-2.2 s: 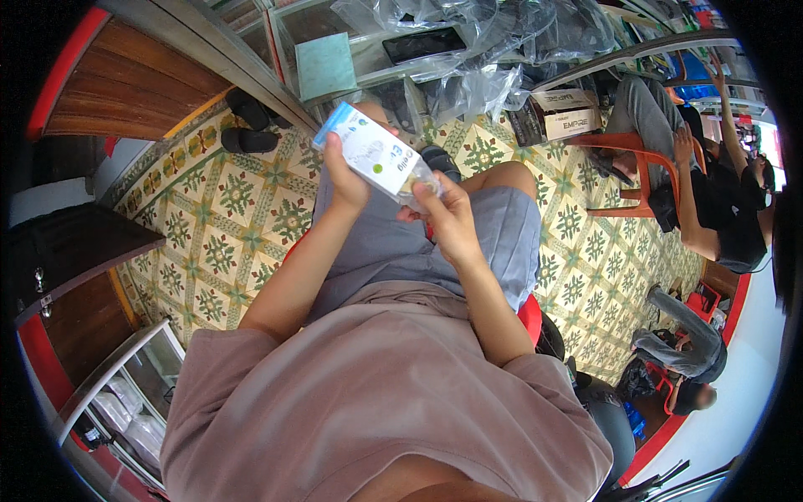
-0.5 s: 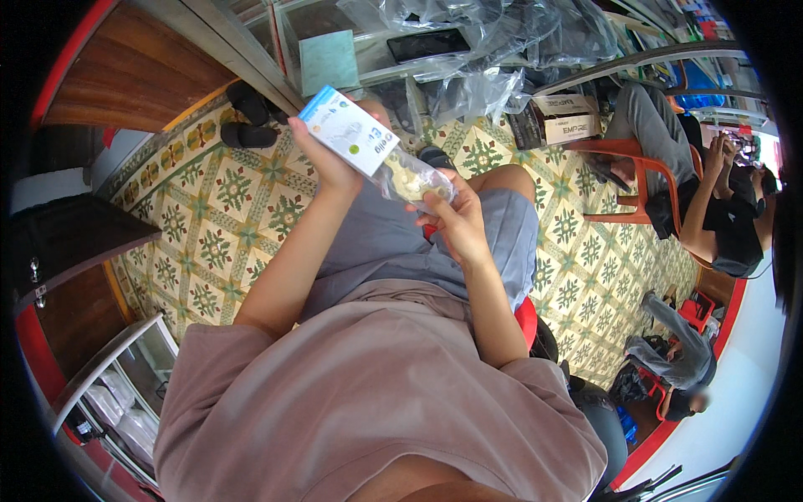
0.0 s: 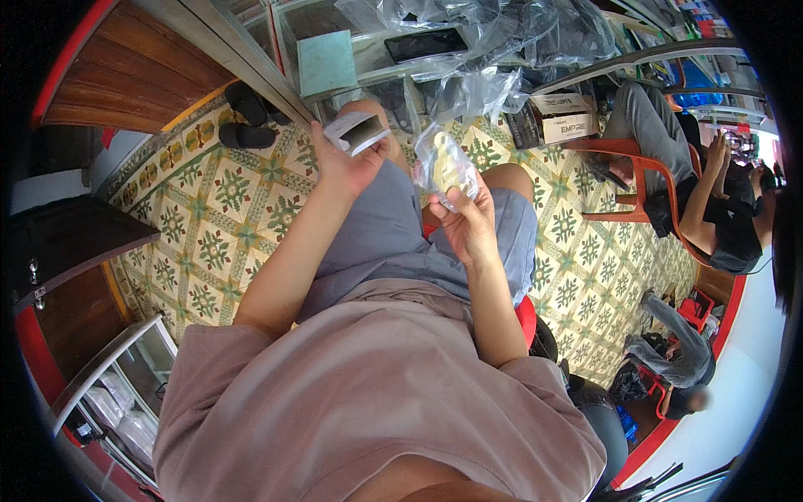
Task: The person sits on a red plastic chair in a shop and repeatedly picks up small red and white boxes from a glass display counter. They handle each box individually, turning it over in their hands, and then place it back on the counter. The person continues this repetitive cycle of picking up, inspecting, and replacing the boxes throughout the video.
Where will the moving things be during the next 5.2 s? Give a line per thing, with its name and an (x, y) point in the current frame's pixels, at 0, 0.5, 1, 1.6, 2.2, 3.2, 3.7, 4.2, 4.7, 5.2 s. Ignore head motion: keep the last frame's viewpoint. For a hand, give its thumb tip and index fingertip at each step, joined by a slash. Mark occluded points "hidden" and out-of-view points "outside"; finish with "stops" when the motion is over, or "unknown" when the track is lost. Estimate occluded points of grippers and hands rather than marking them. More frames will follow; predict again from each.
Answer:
white and blue box: (356, 131) (369, 141) (378, 135) (385, 134) outside outside outside stops
yellowish part in clear bag: (445, 167) (507, 101) outside outside stops
white and blue box: hidden hidden hidden hidden hidden hidden (449, 47) (387, 148) stops
left hand: (311, 122)/(355, 109) (322, 122)/(365, 115) (330, 114)/(377, 111) (337, 108)/(394, 105) (382, 126)/(403, 135) (379, 127)/(394, 134) (385, 151)/(415, 114) (370, 120)/(392, 122) (363, 117)/(385, 126) (412, 154)/(370, 101)
right hand: (452, 188)/(452, 164) (517, 124)/(518, 101) outside (408, 164)/(400, 109) unknown

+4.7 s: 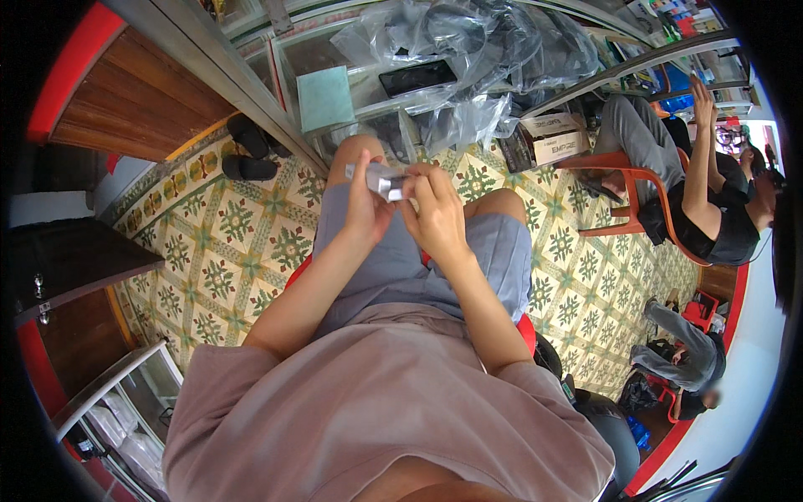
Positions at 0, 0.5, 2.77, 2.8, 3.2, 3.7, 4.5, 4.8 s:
white and blue box: (380, 179) (381, 178) (385, 168) (388, 170) outside outside stops
left hand: (361, 151)/(382, 158) (408, 184)/(367, 137) (334, 148)/(384, 141) (337, 148)/(388, 142) (409, 172)/(417, 168) (411, 227)/(405, 205) (420, 227)/(427, 211) (420, 198)/(427, 182)
right hand: (405, 197)/(412, 187) (420, 186)/(407, 184) (447, 133)/(454, 100) (430, 169)/(434, 133) (588, 37)/(612, 26) (579, 9)/(592, 6) (486, 191)/(492, 187) (486, 190)/(492, 187)

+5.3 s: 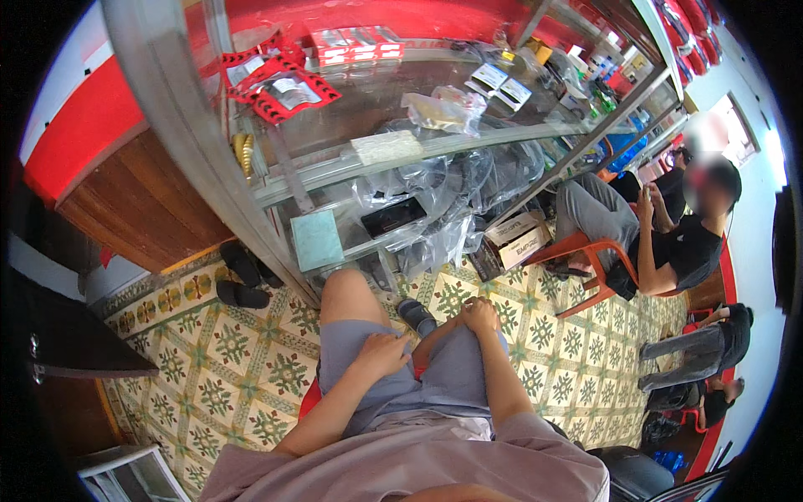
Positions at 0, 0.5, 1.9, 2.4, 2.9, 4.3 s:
red and white box: (356, 38) (356, 38) (358, 37) (368, 28) (399, 308) (380, 325)
left hand: (406, 356)/(404, 340) (408, 359)/(406, 341) (414, 359)/(411, 340) (414, 358)/(413, 339) (394, 314)/(390, 289) (388, 322)/(390, 310)
right hand: (462, 308)/(468, 304) (408, 343)/(406, 335) (381, 52)/(374, 39) (390, 32)/(392, 26) (420, 319)/(413, 311) (406, 314)/(381, 314)

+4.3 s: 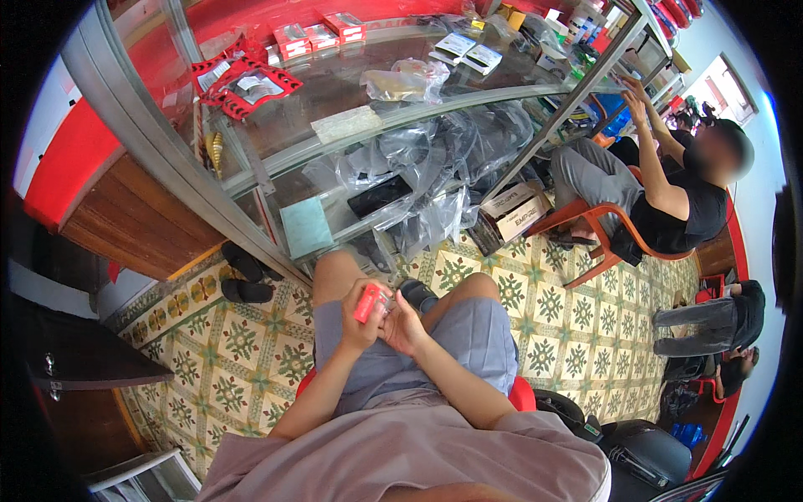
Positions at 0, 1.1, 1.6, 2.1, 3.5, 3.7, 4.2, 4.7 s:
red and white box: (370, 304) (350, 291) (340, 287) (357, 286) (464, 36) (422, 23) (450, 35) hidden
dark part in clear bag: hidden (394, 302) (395, 295) (405, 72) (420, 71) (420, 71) hidden hidden
red and white box: (344, 24) (344, 24) (344, 24) (344, 24) (344, 24) (344, 24) (352, 22) (368, 285)
left hand: (374, 299)/(376, 288) (317, 274)/(340, 270) (307, 275)/(326, 268) (323, 275)/(346, 266) (353, 272)/(380, 269) (350, 275)/(373, 270) (347, 273)/(365, 271) (343, 277)/(360, 261)
right hand: (398, 291)/(373, 294) (409, 293)/(404, 293) (399, 293)/(395, 289) (416, 85)/(409, 62) (465, 44)/(466, 32) (406, 29)/(416, 15) (359, 22)/(380, 4) (383, 299)/(397, 284)

